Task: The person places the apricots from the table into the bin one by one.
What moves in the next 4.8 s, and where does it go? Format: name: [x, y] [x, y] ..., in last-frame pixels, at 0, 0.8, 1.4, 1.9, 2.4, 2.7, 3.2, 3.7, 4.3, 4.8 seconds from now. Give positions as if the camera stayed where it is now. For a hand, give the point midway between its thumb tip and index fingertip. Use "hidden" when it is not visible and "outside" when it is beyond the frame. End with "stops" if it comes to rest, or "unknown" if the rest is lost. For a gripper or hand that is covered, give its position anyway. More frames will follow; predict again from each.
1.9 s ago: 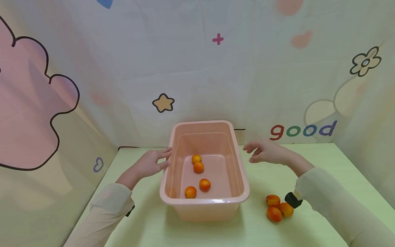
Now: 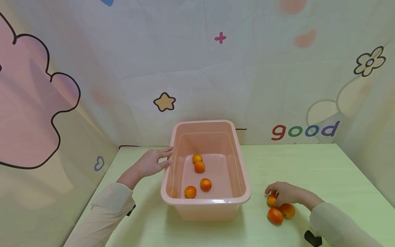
orange-red apricot: [273, 200] [273, 185] [269, 169] [258, 155] [243, 143] [230, 142] [218, 143] [204, 152] [202, 162] [193, 168]
right hand: [267, 195] [267, 183] [264, 168] [254, 155] [240, 144] [229, 144] [218, 144] [205, 153] [202, 160] [193, 168]

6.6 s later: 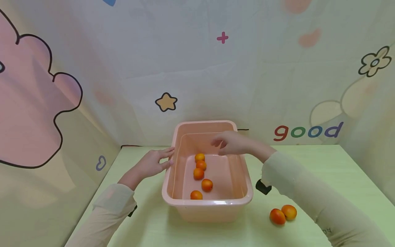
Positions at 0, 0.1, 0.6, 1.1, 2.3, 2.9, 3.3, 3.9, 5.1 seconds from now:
yellow-orange apricot: [289, 212] [289, 212] [289, 212] [289, 212] [289, 212] [290, 215] [293, 206] [288, 189] [250, 150]
right hand: [215, 148] [219, 147] [239, 151] [255, 167] [280, 204] [284, 208] [284, 201] [280, 186] [245, 150]

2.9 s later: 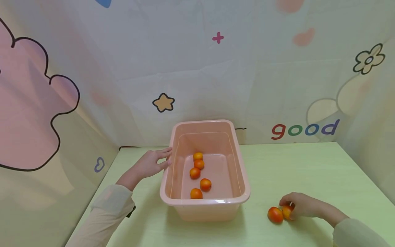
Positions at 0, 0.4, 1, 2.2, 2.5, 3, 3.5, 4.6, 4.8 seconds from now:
yellow-orange apricot: [287, 212] [290, 204] [285, 187] [246, 149] [230, 148] [210, 148] [198, 158] [190, 176] [190, 178]
right hand: [282, 206] [282, 199] [277, 184] [242, 149] [228, 148] [209, 148] [198, 156] [190, 172] [190, 172]

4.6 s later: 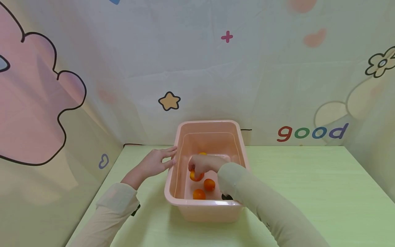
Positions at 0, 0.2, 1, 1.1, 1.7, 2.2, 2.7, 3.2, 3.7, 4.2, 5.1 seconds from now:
reddish apricot: [281, 218] [281, 218] [281, 218] [281, 218] [281, 218] [281, 218] [281, 218] [281, 218] [281, 218] [281, 219] [280, 210]
right hand: [195, 172] [195, 172] [191, 164] [192, 161] [213, 151] [239, 148] [258, 163] [266, 183] [270, 199] [272, 209] [272, 202]

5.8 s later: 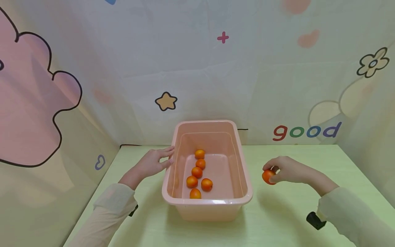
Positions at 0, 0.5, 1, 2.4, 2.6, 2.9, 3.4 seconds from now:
reddish apricot: [269, 176] [259, 151] [236, 148] [209, 160] [210, 160] [212, 163] [213, 171]
right hand: [263, 173] [254, 150] [232, 149] [207, 158] [207, 158] [206, 161] unknown

